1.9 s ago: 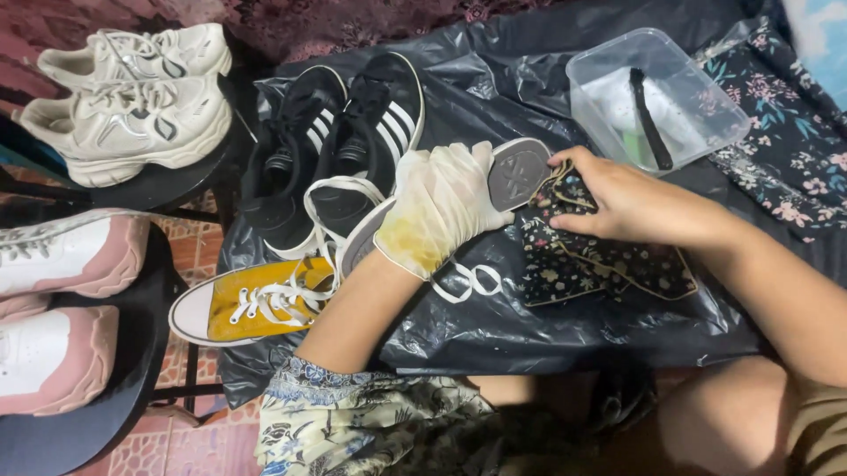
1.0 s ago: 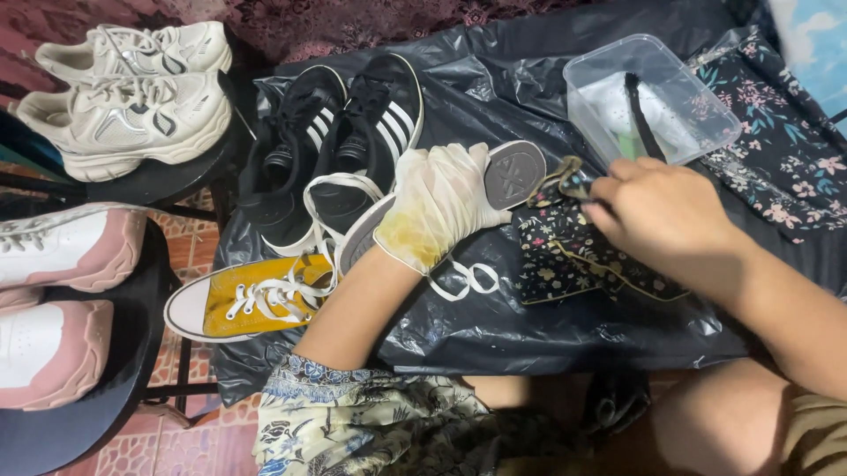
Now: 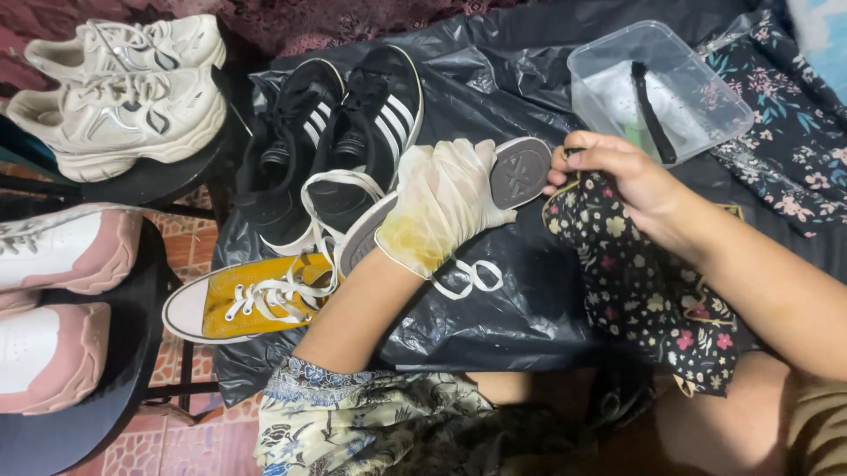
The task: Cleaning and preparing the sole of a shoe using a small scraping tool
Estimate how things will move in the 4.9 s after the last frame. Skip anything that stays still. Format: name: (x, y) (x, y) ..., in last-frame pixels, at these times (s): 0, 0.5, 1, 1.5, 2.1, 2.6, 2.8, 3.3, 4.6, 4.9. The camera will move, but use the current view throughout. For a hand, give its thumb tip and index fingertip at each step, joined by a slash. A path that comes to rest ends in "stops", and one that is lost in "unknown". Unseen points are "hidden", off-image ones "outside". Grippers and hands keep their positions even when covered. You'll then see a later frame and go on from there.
left hand: (524, 215)/(480, 152) (523, 212)/(493, 157) (527, 222)/(499, 166) (522, 219)/(490, 165) (524, 220)/(495, 167) (531, 223)/(502, 151) (551, 209)/(524, 124) (514, 185)/(518, 161) (509, 239)/(497, 154) (511, 236)/(499, 155)
right hand: (573, 162)/(589, 165) (540, 184)/(532, 173) (542, 185)/(527, 174) (538, 185)/(528, 162) (548, 174)/(529, 171) (536, 187)/(535, 177) (539, 178)/(536, 173) (569, 154)/(570, 170) (536, 205)/(542, 199) (534, 192)/(548, 210)

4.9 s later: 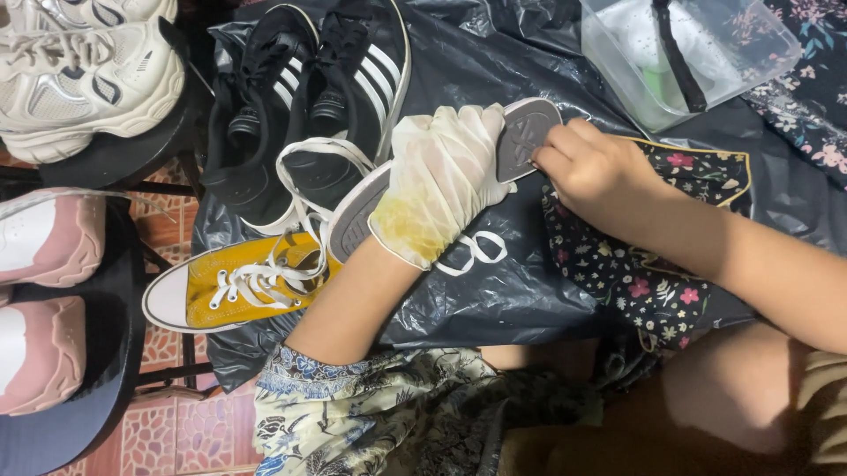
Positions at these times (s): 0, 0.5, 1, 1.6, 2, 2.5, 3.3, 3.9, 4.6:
black floral cloth with yellow trim: (642, 238) (642, 240) (634, 240) (631, 238) (628, 239) (628, 229) (636, 224) (642, 224) (631, 224)
left hand: (508, 195)/(493, 107) (512, 178)/(496, 109) (510, 194)/(493, 117) (510, 180)/(486, 100) (510, 183)/(486, 101) (509, 174)/(478, 96) (511, 181)/(478, 109) (516, 183)/(486, 112) (516, 168)/(482, 117)
right hand: (532, 145)/(548, 165) (535, 152)/(548, 140) (513, 164)/(527, 168) (531, 156)/(535, 153) (521, 160)/(523, 158) (533, 147)/(532, 153) (561, 124)/(562, 115) (550, 120)/(546, 117) (548, 148)/(543, 142)

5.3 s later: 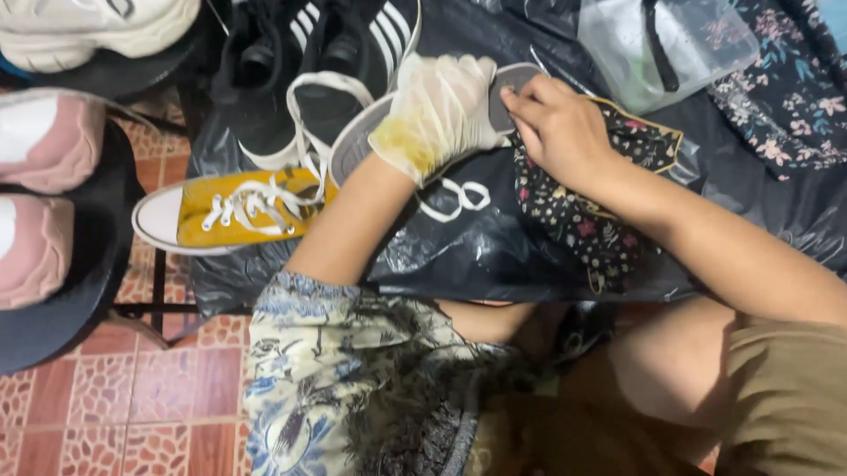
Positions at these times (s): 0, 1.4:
black floral cloth with yellow trim: (592, 194) (597, 152)
right hand: (516, 109)/(503, 100) (537, 109)/(530, 96)

